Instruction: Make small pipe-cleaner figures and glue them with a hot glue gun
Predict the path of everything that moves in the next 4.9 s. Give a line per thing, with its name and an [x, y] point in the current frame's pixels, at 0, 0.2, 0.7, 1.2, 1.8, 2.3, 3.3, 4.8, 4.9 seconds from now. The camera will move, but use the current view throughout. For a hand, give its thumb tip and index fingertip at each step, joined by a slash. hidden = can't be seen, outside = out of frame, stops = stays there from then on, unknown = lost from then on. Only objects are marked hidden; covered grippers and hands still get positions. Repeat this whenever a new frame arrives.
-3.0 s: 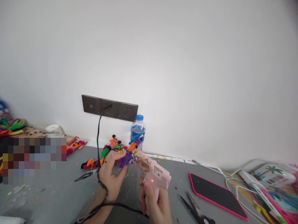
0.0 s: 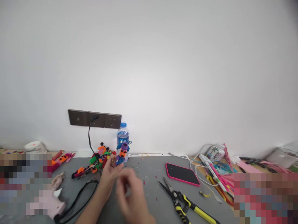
left hand: [123, 162]/[119, 157] [122, 161]/[117, 156] [123, 161]/[119, 156] [125, 163]/[121, 158] [125, 164]/[123, 159] [126, 164]/[123, 159] [126, 163]/[122, 159] [127, 163]/[126, 157] [126, 163]/[125, 157]
right hand: [118, 179]/[115, 178] [146, 156]/[145, 158] [145, 159]/[143, 160] [145, 156]/[144, 158] [145, 158]/[143, 160] [145, 156]/[145, 159] [138, 152]/[139, 157] [132, 158]/[131, 159] [133, 157]/[131, 159]

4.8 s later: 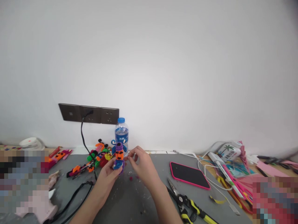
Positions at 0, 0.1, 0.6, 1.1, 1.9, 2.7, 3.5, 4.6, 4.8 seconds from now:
right hand: [131, 157]/[129, 159] [131, 157]/[129, 159] [130, 156]/[129, 159] [129, 154]/[129, 160] [128, 152]/[129, 159] [126, 153]/[128, 159] [128, 152]/[129, 158] stops

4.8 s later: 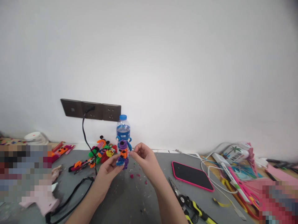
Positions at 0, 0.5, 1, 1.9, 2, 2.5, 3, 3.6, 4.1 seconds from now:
right hand: [130, 151]/[135, 154] [130, 151]/[138, 154] [130, 152]/[138, 156] [130, 152]/[138, 156] [130, 152]/[138, 156] [138, 149]/[141, 152] [132, 151]/[134, 152] [130, 152]/[132, 152] [131, 153]/[133, 154]

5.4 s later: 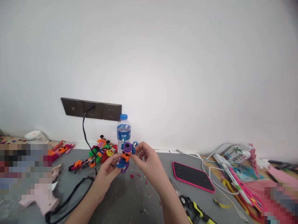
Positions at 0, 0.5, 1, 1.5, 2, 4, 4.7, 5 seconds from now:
left hand: [122, 164]/[123, 155] [119, 159]/[120, 152] [119, 160]/[120, 152] [119, 160]/[120, 153] [120, 161]/[120, 153] [125, 169]/[125, 160] [126, 172]/[126, 162] [126, 172]/[126, 163]
right hand: [133, 155]/[135, 154] [136, 151]/[135, 155] [134, 156]/[124, 154] [134, 155]/[125, 154] [135, 155]/[127, 156] outside unknown

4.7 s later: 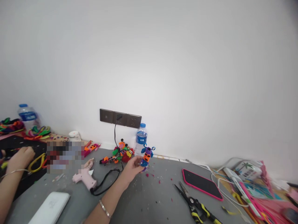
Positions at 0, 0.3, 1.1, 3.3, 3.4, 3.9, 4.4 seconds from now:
pink hot glue gun: [85, 175] [85, 175] [85, 175] hidden hidden [150, 169] [149, 169]
purple, orange and blue pipe-cleaner figure: [146, 157] [146, 159] [147, 157] [136, 151] stops
left hand: [147, 166]/[145, 160] [146, 167]/[145, 161] [147, 166]/[145, 162] [130, 158]/[132, 151] stops

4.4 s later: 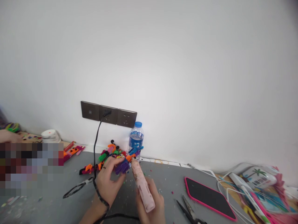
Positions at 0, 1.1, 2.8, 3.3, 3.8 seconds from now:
pink hot glue gun: [143, 185] [145, 186] [156, 197] outside [38, 206]
purple, orange and blue pipe-cleaner figure: [129, 160] [129, 160] [127, 157] [136, 161] [135, 159]
left hand: [120, 169]/[124, 161] [120, 169]/[124, 161] [120, 170]/[121, 160] [133, 168]/[131, 164] [132, 168]/[128, 164]
right hand: [138, 188]/[137, 183] [139, 188]/[139, 183] [146, 195]/[145, 180] outside/[69, 190] outside/[62, 183]

